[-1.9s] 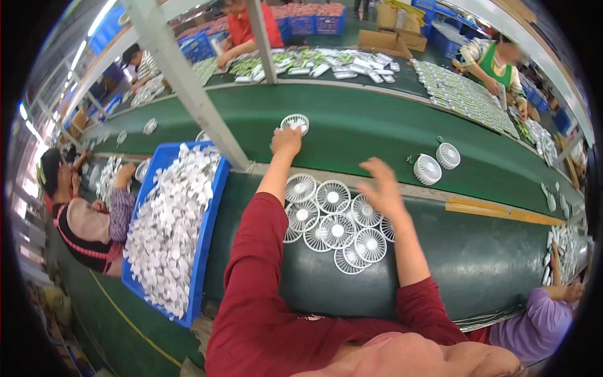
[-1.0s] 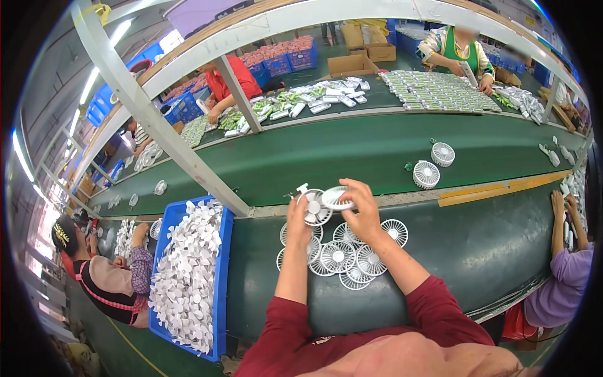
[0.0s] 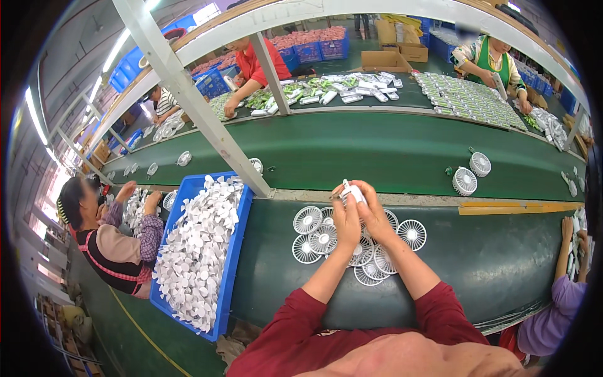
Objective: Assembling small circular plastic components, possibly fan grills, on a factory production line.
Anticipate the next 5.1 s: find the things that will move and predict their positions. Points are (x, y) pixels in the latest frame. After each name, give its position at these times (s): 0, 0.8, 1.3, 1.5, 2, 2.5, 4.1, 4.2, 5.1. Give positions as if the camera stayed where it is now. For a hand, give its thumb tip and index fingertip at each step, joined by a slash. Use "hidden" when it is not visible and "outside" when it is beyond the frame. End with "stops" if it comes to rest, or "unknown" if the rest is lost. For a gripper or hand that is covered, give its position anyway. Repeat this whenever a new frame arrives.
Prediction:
white mini fan head: (350, 196) (434, 174) stops
white mini fan head: (255, 166) (263, 166) (312, 166) (315, 169) (346, 178) (354, 202) (304, 216) (331, 201) (388, 176)
round white fan grill: (355, 195) (435, 172) stops
round white fan grill: hidden (368, 229) (374, 214) (368, 209) (371, 194) (335, 210) (289, 220) (323, 202) (389, 174)
left hand: (346, 196)/(344, 187) (289, 171)/(276, 158) (305, 162)/(297, 148) (309, 165)/(303, 159) (351, 190)/(344, 172) (346, 188)/(370, 188) (365, 192)/(365, 185) (373, 195)/(370, 186) (362, 222)/(353, 211)
right hand: (357, 202)/(354, 182) (367, 232)/(367, 208) (378, 205)/(383, 201) (379, 196)/(379, 193) (387, 183)/(394, 182) (360, 214)/(367, 196) (379, 187)/(376, 170) (387, 179)/(387, 163) (406, 236)/(404, 222)

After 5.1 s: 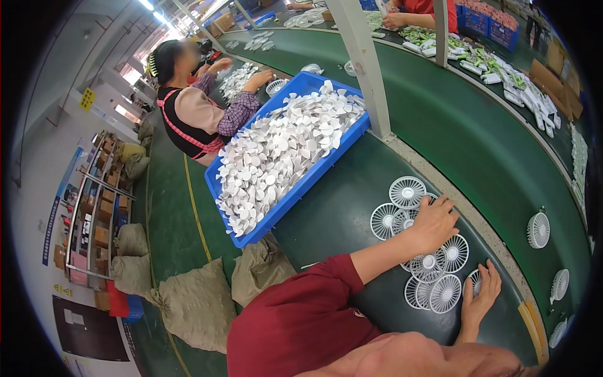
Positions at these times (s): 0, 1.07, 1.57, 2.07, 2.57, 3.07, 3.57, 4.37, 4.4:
left hand: (452, 235)/(453, 216) (432, 225)/(438, 209) (435, 225)/(441, 205) unknown

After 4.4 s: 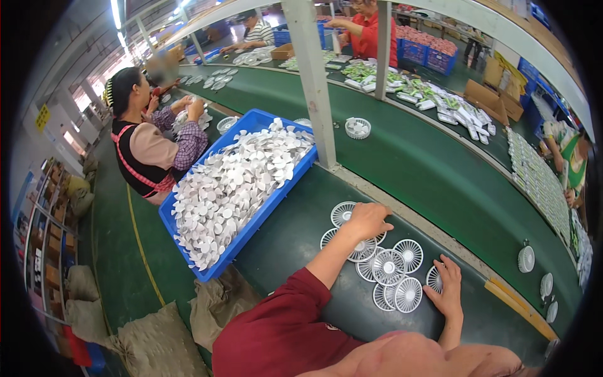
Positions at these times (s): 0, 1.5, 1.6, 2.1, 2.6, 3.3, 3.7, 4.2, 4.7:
white mini fan head: (357, 127) (423, 210) (447, 233) (480, 245) (497, 269) (533, 262) stops
white mini fan head: hidden (365, 153) (365, 153) (365, 153) (365, 153) (325, 138) (339, 149) (364, 153) (432, 217)
round white fan grill: (436, 279) (449, 238) (441, 231) (475, 244) (494, 269) (535, 261) stops
round white fan grill: (389, 268) (389, 268) (389, 268) (389, 268) (389, 268) (389, 268) (392, 262) (429, 237) (456, 235)
left hand: (388, 228)/(385, 214) (401, 179)/(410, 180) (403, 184)/(417, 187) (407, 203)/(413, 191) (406, 211)/(410, 191) (363, 151)/(361, 133) (348, 139)/(345, 132) (375, 155)/(375, 146) (399, 188)/(414, 188)
right hand: (425, 289)/(436, 264) (410, 236)/(439, 207) (400, 233)/(428, 202) (415, 224)/(429, 194) (414, 236)/(431, 199) (428, 227)/(437, 211) (387, 250)/(395, 236) (414, 223)/(418, 217) (408, 220)/(424, 217)

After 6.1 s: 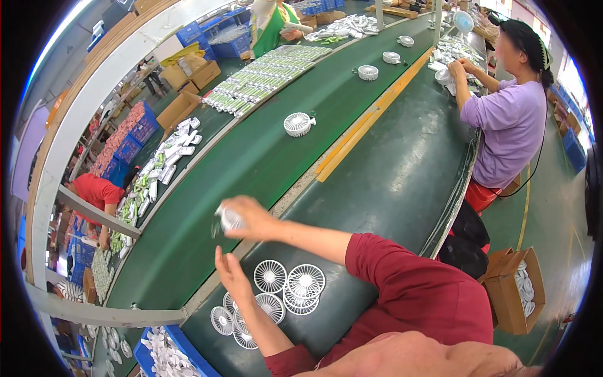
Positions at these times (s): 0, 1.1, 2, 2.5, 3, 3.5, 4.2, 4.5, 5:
white mini fan head: (229, 219) (299, 126) stops
white mini fan head: hidden (137, 329) (137, 329) (137, 329) (137, 329) (164, 277) (206, 251) (218, 269) (214, 273)
round white fan grill: (232, 218) (299, 124) stops
round white fan grill: hidden hidden (234, 329) (236, 258) (235, 262) (238, 255) (224, 247) (220, 265) (218, 267)
left hand: (225, 257)/(220, 248) (220, 267)/(215, 262) (206, 271)/(201, 268) (202, 275)/(196, 272) (160, 266)/(147, 263) (162, 279)/(157, 279) (195, 254)/(193, 253) (204, 265)/(211, 250) (196, 269)/(207, 251)
right hand: (229, 236)/(222, 208) (266, 305)/(247, 297) (260, 309)/(250, 300) (240, 235)/(241, 229) (254, 268)/(234, 251) (251, 268)/(234, 250) (228, 263)/(213, 235) (230, 279)/(208, 259) (229, 282)/(206, 258)

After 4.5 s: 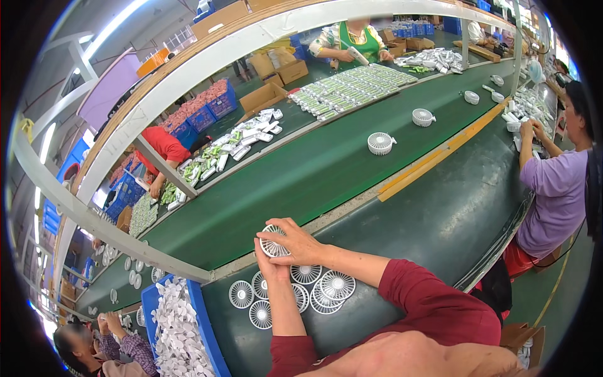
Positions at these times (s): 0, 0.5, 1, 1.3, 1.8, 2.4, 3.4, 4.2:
white mini fan head: (272, 241) (268, 243) (268, 237) (274, 231) (343, 185) stops
round white fan grill: (274, 240) (269, 240) (272, 235) (278, 230) (344, 182) stops
round white fan grill: (297, 298) (297, 298) (297, 298) (297, 298) (297, 298) (297, 298) (280, 294) (286, 245)
left hand: (253, 238)/(265, 229) (245, 239)/(261, 228) (275, 237)/(261, 227) (280, 233)/(264, 223) (270, 243)/(264, 233) (268, 249)/(264, 243) (264, 242)/(261, 238) (261, 242)/(258, 237)
right hand: (273, 258)/(260, 234) (271, 260)/(260, 232) (275, 229)/(263, 229) (276, 225)/(268, 223) (295, 230)/(294, 220) (304, 294)/(293, 281) (291, 288)/(280, 279) (297, 258)/(288, 240)

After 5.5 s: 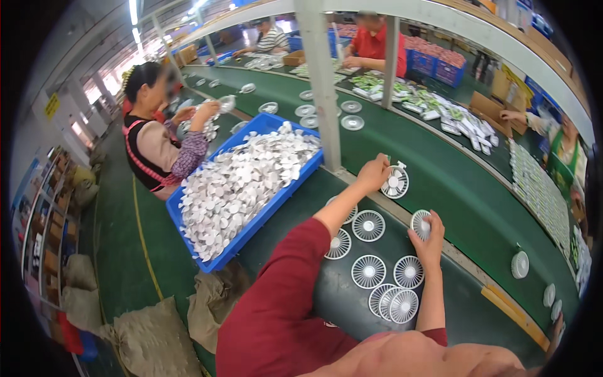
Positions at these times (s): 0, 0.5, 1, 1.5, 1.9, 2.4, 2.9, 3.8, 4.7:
white mini fan head: (395, 182) (420, 223) (418, 215) (487, 238) (509, 251) stops
round white fan grill: (422, 225) (421, 225) (424, 215) (490, 237) (511, 251) stops
left hand: (385, 166)/(382, 162) (408, 197)/(426, 206) (418, 218)/(416, 204) (425, 231)/(427, 217) (422, 232)/(424, 225) (421, 232)/(420, 218) (418, 234)/(420, 226) (412, 225)/(412, 225) (412, 225)/(412, 224)
right hand: (407, 235)/(423, 219) (400, 234)/(421, 206) (430, 221)/(425, 204) (486, 232)/(499, 228) (448, 232)/(449, 226) (446, 231)/(449, 227) (444, 233)/(446, 229) (437, 232)/(440, 228) (436, 231)/(438, 229)

